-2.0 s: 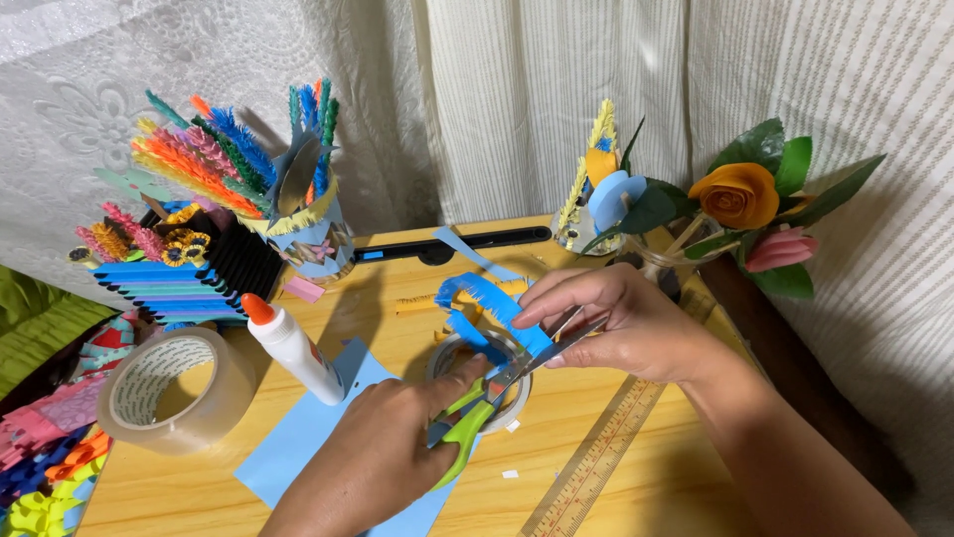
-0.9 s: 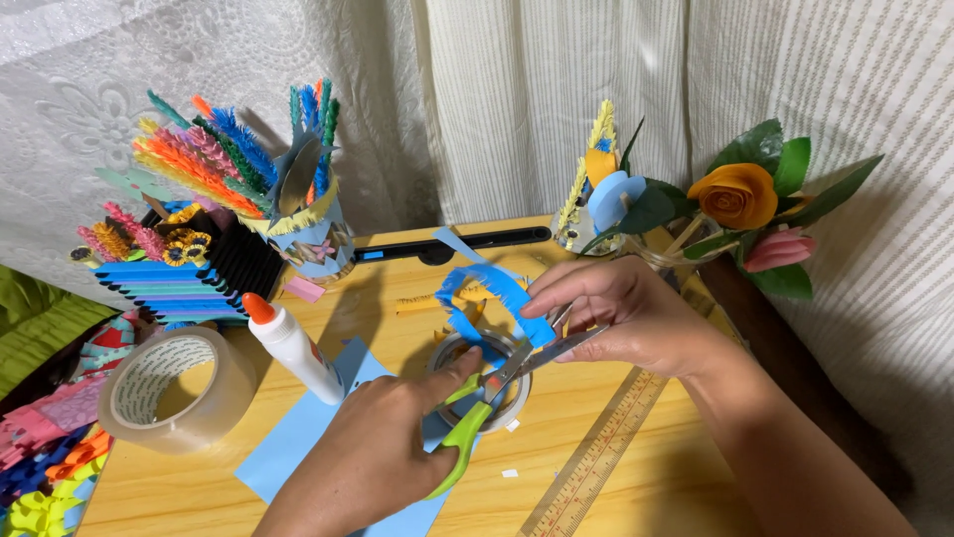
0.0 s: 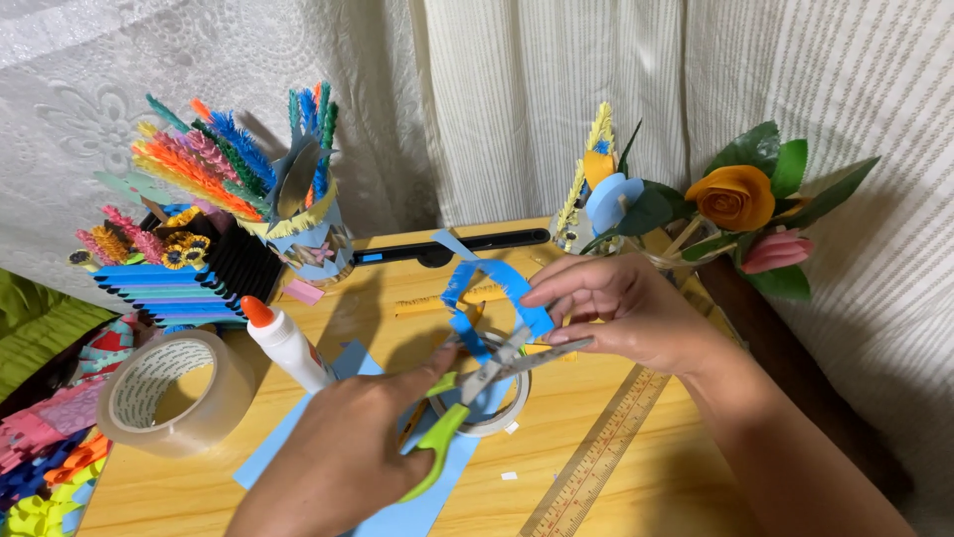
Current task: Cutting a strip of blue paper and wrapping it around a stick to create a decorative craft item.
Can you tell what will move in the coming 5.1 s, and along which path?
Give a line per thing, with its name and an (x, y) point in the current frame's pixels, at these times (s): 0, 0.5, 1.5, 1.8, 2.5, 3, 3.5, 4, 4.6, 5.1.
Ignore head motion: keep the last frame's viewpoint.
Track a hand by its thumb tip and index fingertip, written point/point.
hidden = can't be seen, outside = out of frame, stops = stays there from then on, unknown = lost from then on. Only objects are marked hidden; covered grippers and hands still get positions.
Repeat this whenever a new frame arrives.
green-handled scissors: (467, 392) (449, 401) (536, 434) (537, 428) (523, 446) stops
fringed blue paper strip: (480, 268) (485, 255) (471, 265) (470, 301) (496, 334) (485, 347) (487, 361) (485, 362) (480, 369) (479, 370)
left hand: (426, 447)/(459, 349) (400, 461)/(376, 436) (497, 478)/(502, 451) (500, 480)/(506, 466) (494, 384)/(474, 334) (473, 369)/(459, 371) (476, 375)/(478, 370) (475, 376)/(463, 346) stops
right hand: (548, 343)/(528, 303) (565, 307)/(539, 275) (532, 317)/(513, 297) (522, 306)/(518, 294) (520, 327)/(517, 309) (516, 325)/(518, 316) (490, 374)/(490, 336) (485, 380)/(481, 333) stops

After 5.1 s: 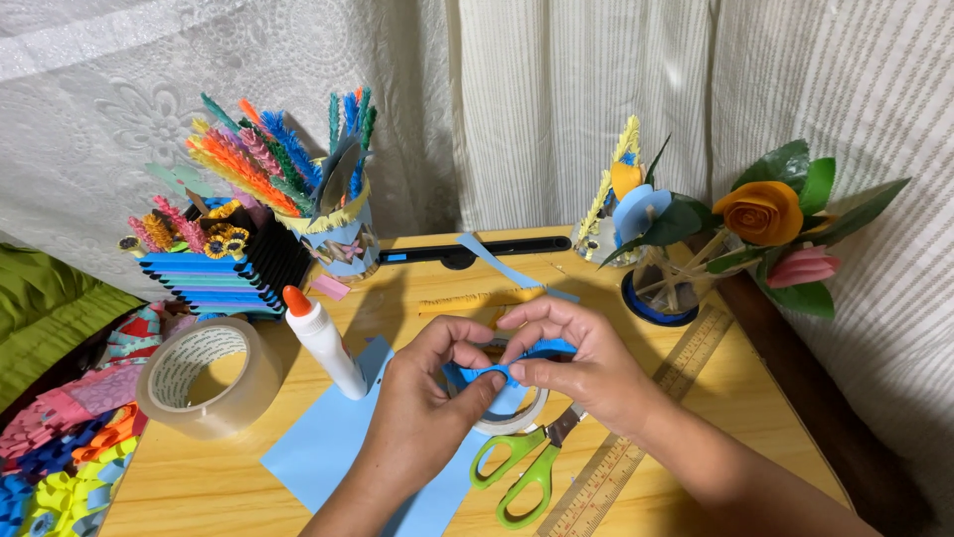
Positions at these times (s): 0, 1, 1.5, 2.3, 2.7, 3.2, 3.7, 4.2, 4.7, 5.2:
fringed blue paper strip: (502, 367) (506, 363) (506, 362) (507, 361) (506, 362) (513, 358) (507, 361) (510, 354) (515, 337) (515, 336)
left hand: (502, 376)/(492, 342) (492, 371)/(482, 333) (491, 371)/(482, 331) (490, 373)/(483, 334) (491, 374)/(484, 335) (490, 372)/(481, 333) (491, 372)/(481, 332) (467, 343)/(471, 315) (478, 362)/(462, 309) (478, 362)/(463, 308)
right hand: (509, 371)/(503, 327) (517, 363)/(510, 303) (519, 359)/(508, 301) (518, 362)/(510, 301) (517, 360)/(509, 307) (537, 323)/(506, 296) (521, 351)/(505, 303) (539, 327)/(529, 283) (562, 289)/(554, 253) (531, 339)/(513, 279)

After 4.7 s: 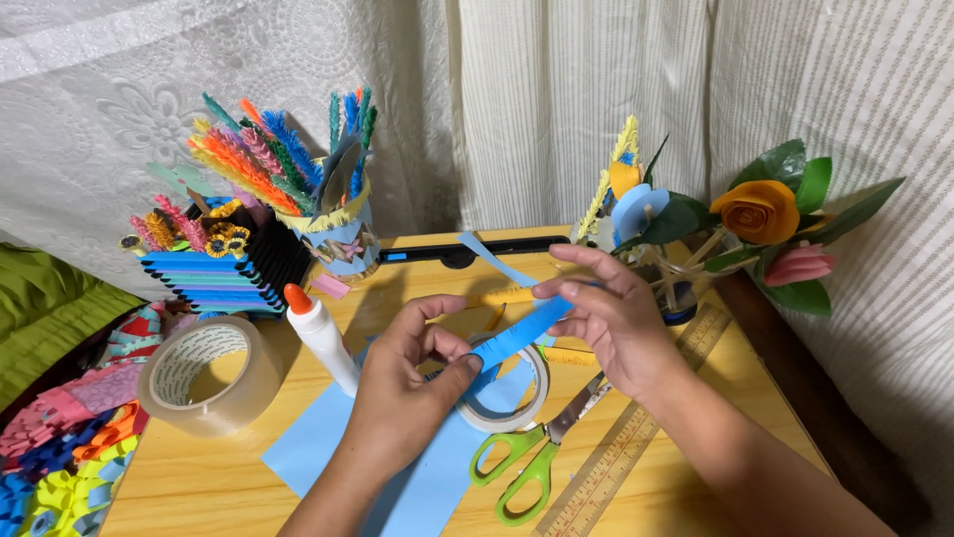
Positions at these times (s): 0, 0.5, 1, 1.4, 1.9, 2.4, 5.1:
fringed blue paper strip: (514, 336) (514, 334) (518, 323) (513, 328) (523, 306) (516, 312) (482, 338)
left hand: (477, 360)/(462, 308) (478, 360)/(463, 307) (473, 359)/(463, 309) (464, 364)/(461, 300) (451, 346)/(447, 301) (430, 355)/(445, 317) outside
right hand: (561, 287)/(553, 252) (530, 337)/(512, 278) (545, 305)/(544, 272) (518, 342)/(518, 334) (550, 300)/(552, 311) (547, 304)/(551, 297) (520, 318)/(507, 305)

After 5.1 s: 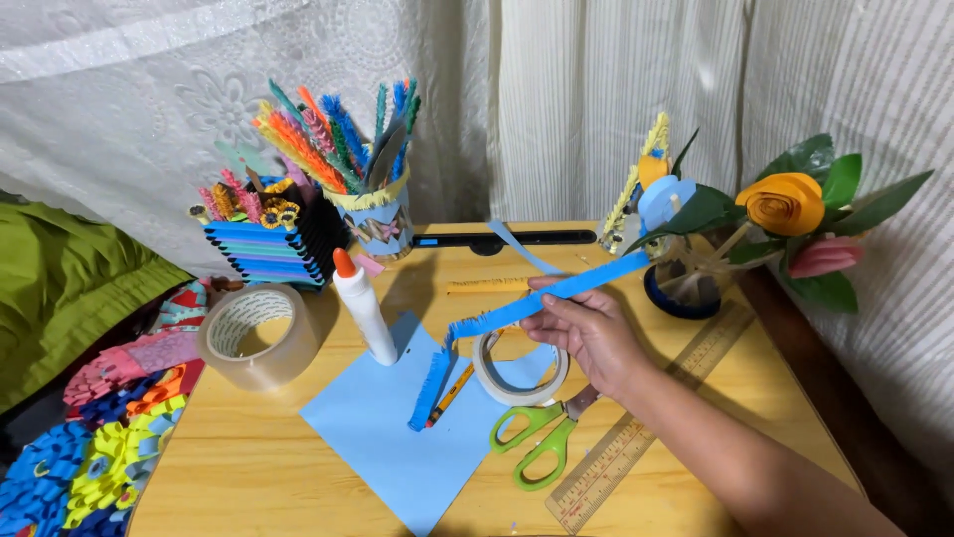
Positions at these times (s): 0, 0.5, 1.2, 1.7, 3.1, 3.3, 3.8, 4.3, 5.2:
fringed blue paper strip: (507, 313) (543, 308) (550, 276) (530, 295) (504, 318) (526, 336) (494, 311) stops
thin black stick: hidden (533, 238) (512, 260) (494, 284) (474, 279) stops
white tape roll: (520, 362) (520, 362) (520, 362) (520, 362) (522, 358) (523, 369) (511, 311) (510, 291) (543, 312)
left hand: outside/(362, 534) (499, 335)/(488, 336) (476, 326)/(474, 315) (450, 357)/(464, 321) (473, 392)/(488, 395) (465, 378)/(495, 372) (476, 323)/(480, 319) (484, 317)/(488, 324) (549, 466)/(551, 398)
right hand: (544, 298)/(531, 286) (553, 292)/(547, 299) (557, 284)/(550, 267) (568, 276)/(557, 283) (565, 302)/(559, 292) (580, 298)/(578, 295) (575, 290)/(554, 262) (566, 305)/(557, 241) (549, 323)/(547, 279)

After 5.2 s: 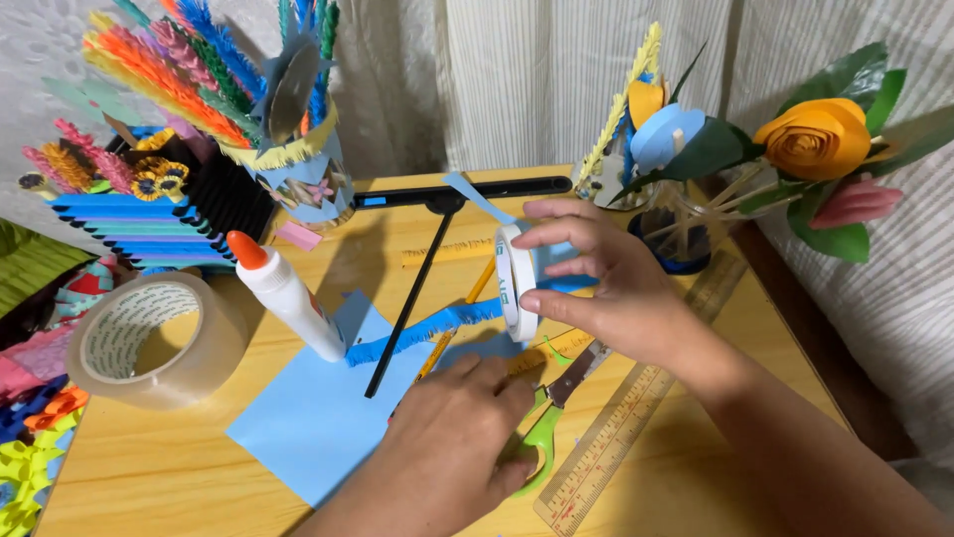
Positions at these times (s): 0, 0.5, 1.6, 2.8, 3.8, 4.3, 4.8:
green-handled scissors: (552, 403) (552, 403) (552, 403) (552, 403) (508, 443) (326, 397) (415, 357)
white tape roll: (516, 283) (514, 275) (492, 335) (506, 349) (500, 345) (501, 343) (498, 350)
left hand: (533, 462)/(531, 384) (498, 457)/(524, 369) (455, 317)/(454, 283) (465, 323)/(461, 259) (422, 496)/(434, 470) (254, 487)/(293, 388) (372, 430)/(386, 335)
right hand: (526, 301)/(520, 247) (531, 304)/(518, 240) (540, 338)/(522, 310) (524, 352)/(503, 305) (514, 349)/(488, 280) (515, 341)/(492, 286) (511, 349)/(492, 297)

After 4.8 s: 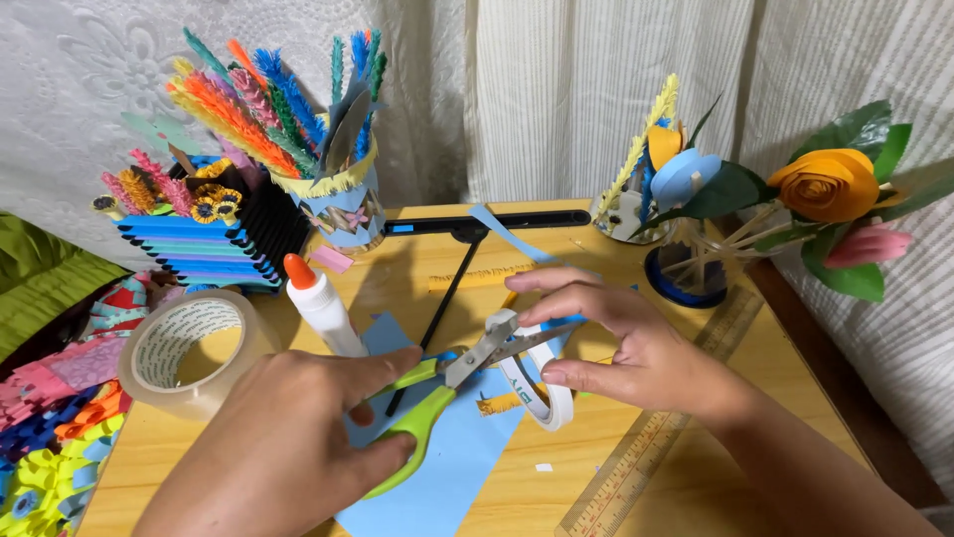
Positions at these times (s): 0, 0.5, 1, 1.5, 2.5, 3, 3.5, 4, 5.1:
green-handled scissors: (452, 377) (459, 370) (459, 370) (457, 370) (433, 316) (470, 318) (584, 403) (604, 404) (604, 404)
white tape roll: (532, 374) (532, 375) (532, 374) (531, 373) (529, 358) (634, 339) (692, 423) stops
small piece of white tape: hidden hidden hidden hidden hidden hidden hidden (543, 293) (497, 305)
left hand: (407, 447)/(421, 357) (420, 435)/(436, 345) (422, 434)/(438, 346) (416, 429)/(434, 349) (403, 394)/(397, 306) (443, 384)/(402, 394) (556, 451)/(543, 424) (519, 331)/(516, 305) (491, 312)/(489, 318)
right hand: (543, 374)/(527, 324) (546, 373)/(529, 324) (546, 377)/(529, 326) (545, 375)/(525, 326) (539, 352)/(546, 261) (654, 389)/(596, 260) (643, 333)/(597, 317) (564, 341)/(540, 291) (555, 357)/(516, 277)

